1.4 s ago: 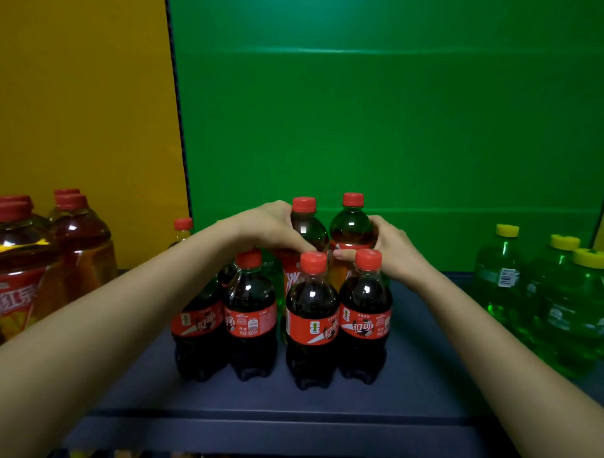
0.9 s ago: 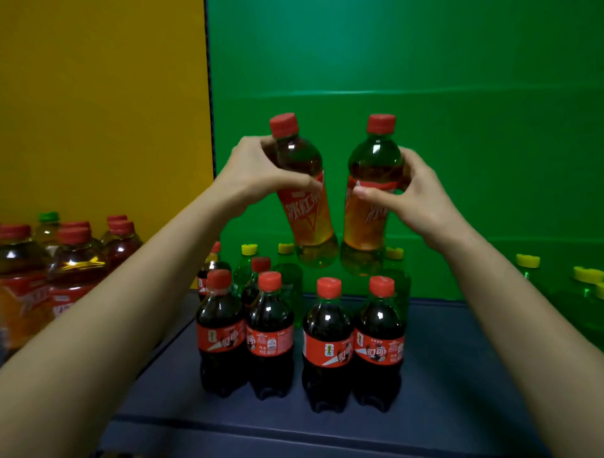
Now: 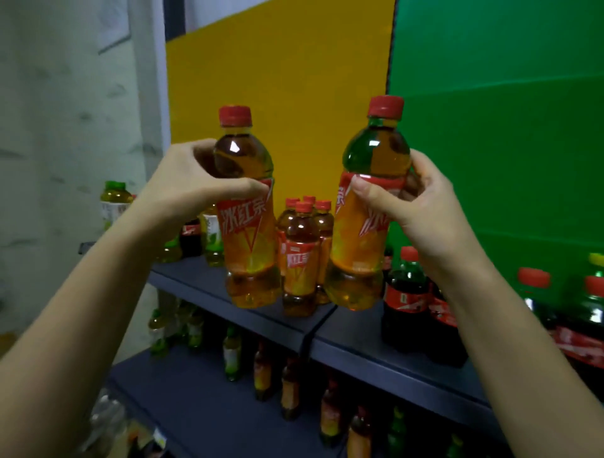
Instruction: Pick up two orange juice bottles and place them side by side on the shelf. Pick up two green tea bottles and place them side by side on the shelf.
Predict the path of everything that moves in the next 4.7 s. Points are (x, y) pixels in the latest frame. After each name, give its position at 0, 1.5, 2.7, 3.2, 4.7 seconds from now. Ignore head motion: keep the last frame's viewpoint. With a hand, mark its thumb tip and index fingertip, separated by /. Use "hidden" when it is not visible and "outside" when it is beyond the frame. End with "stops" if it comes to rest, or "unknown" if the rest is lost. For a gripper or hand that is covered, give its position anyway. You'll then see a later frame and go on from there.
red-capped orange drink bottle: (246, 210) (243, 248) (258, 249) stops
red-capped orange drink bottle: (368, 206) (261, 253) (252, 249) (252, 249) hidden
green tea bottle: (213, 231) (213, 231) (227, 231) (200, 234) (164, 226)
green tea bottle: hidden (248, 216) (248, 216) (240, 231) (137, 220)
left hand: (267, 186)/(261, 160) (234, 232)/(234, 210) (222, 240)/(220, 224) (190, 237)/(194, 224) (144, 227)/(148, 216)
right hand: (357, 186)/(369, 152) (235, 234)/(276, 216) (243, 222)/(268, 209) (228, 227)/(255, 213) (122, 215)/(151, 206)

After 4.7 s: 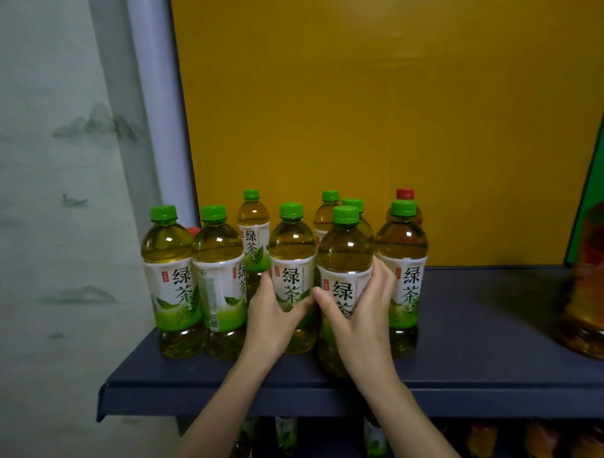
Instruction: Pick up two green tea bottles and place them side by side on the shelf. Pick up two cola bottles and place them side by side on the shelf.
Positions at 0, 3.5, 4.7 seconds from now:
green tea bottle: (293, 279) (328, 270) hidden
green tea bottle: (343, 289) (378, 280) hidden
small cola bottle: (193, 233) hidden outside

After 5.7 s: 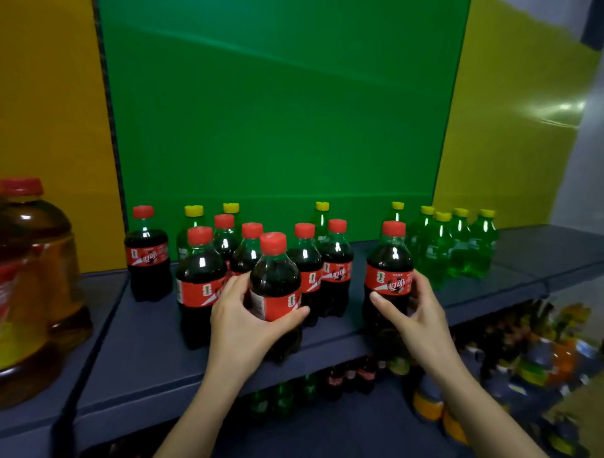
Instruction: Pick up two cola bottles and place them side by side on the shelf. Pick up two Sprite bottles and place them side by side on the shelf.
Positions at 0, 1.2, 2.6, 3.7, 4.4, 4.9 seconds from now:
small cola bottle: (276, 297) (282, 279) stops
small cola bottle: (389, 283) (363, 263) stops
yellow-capped Sprite bottle: (192, 236) (192, 236) (190, 221) (416, 185) (385, 247) (377, 234)
yellow-capped Sprite bottle: (234, 227) (234, 227) (239, 211) (465, 210) (421, 259) (408, 254)
left hand: (310, 312)/(279, 277) (206, 185)/(189, 174) (211, 213)/(187, 213) (435, 177)/(412, 169) (398, 232)/(379, 229) (401, 207)/(379, 206)
right hand: (370, 297)/(392, 264) (261, 186)/(257, 173) (229, 212)/(247, 206) (463, 198)/(466, 176) (424, 254)/(431, 230) (425, 261)/(429, 231)

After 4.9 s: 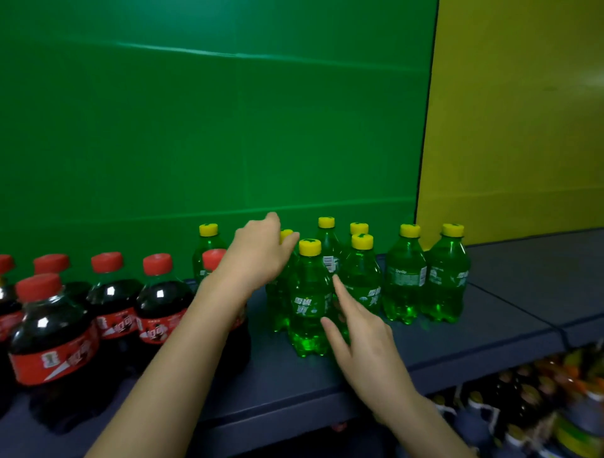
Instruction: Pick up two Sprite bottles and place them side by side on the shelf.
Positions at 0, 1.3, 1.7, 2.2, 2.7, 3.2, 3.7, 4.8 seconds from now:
yellow-capped Sprite bottle: (353, 242) (353, 242) (353, 242) (353, 242) (353, 242) (353, 242) (353, 242) (452, 243)
yellow-capped Sprite bottle: (361, 281) (361, 281) (361, 281) (361, 281) (361, 281) (361, 281) (361, 281) (406, 259)
yellow-capped Sprite bottle: (405, 274) (405, 268) (411, 259) (411, 254) (411, 252) (410, 251) (417, 241) (417, 241)
yellow-capped Sprite bottle: (446, 273) (454, 263) (443, 251) (441, 249) (439, 248) (439, 248) (456, 233) (456, 233)
left hand: (294, 230)/(273, 228) (437, 288)/(390, 272) (422, 282)/(398, 260) (426, 276)/(401, 255) (425, 275)/(396, 257) (417, 276)/(389, 254) (417, 309)/(404, 303) (430, 280)/(382, 256)
right hand: (318, 314)/(332, 265) (447, 293)/(440, 257) (441, 277)/(430, 247) (439, 272)/(432, 246) (437, 272)/(434, 246) (436, 272)/(434, 245) (413, 280)/(406, 259) (454, 269)/(448, 234)

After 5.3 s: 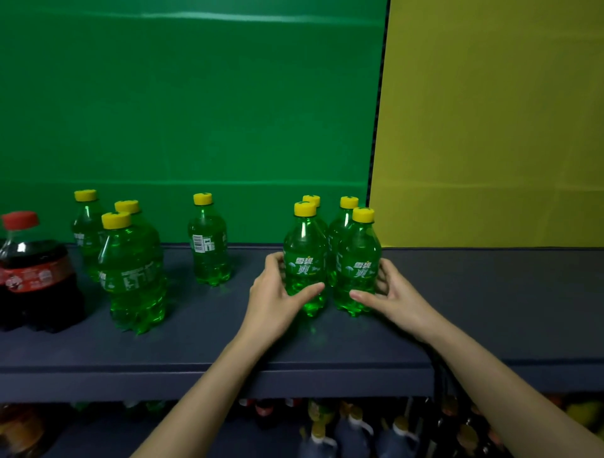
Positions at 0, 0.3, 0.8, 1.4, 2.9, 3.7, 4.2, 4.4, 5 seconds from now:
yellow-capped Sprite bottle: (142, 233) (142, 233) (142, 233) (142, 233) (142, 233) (142, 233) (142, 233) (142, 233) (170, 250)
yellow-capped Sprite bottle: (130, 274) (130, 274) (130, 274) (130, 274) (201, 251) (228, 241) (223, 236) stops
yellow-capped Sprite bottle: (209, 240) (209, 240) (209, 240) (209, 240) (239, 246) (262, 241) (247, 232) stops
left hand: (324, 284)/(295, 254) (330, 288)/(301, 254) (305, 290)/(283, 268) (143, 296)/(113, 271) (222, 274)/(196, 252) (247, 264)/(226, 244) (159, 291)/(157, 281) (120, 280)/(111, 258) (121, 251)/(75, 250)
right hand: (350, 295)/(358, 257) (350, 292)/(363, 255) (367, 286)/(384, 251) (237, 262)/(233, 242) (231, 273)/(262, 245) (247, 264)/(285, 242) (219, 305)/(252, 261) (164, 291)/(190, 248) (151, 279)/(188, 246)

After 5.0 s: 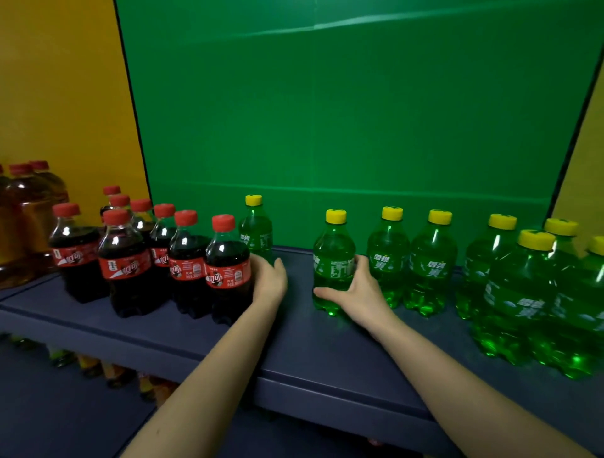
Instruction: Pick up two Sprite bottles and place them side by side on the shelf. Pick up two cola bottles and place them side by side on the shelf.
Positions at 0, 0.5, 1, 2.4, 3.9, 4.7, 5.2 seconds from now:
small cola bottle: (228, 270) (228, 270) (228, 270) (228, 270) (274, 259) (297, 247) (277, 242)
small cola bottle: (190, 264) (190, 264) (190, 264) (190, 264) (224, 259) (263, 243) (245, 242)
yellow-capped Sprite bottle: (334, 263) (364, 284) (438, 297) (444, 288) stops
yellow-capped Sprite bottle: (255, 236) (279, 246) (341, 278) (391, 279) stops
left hand: (279, 255)/(241, 250) (302, 263)/(258, 257) (363, 311)/(329, 282) (388, 322)/(364, 303) (235, 283)/(226, 259) (271, 270)/(261, 245) (183, 289)/(181, 280)
right hand: (313, 289)/(343, 258) (351, 318)/(369, 271) (422, 335)/(448, 277) (442, 360)/(470, 307) (255, 282)/(286, 248) (281, 265)/(307, 237) (257, 275)/(266, 257)

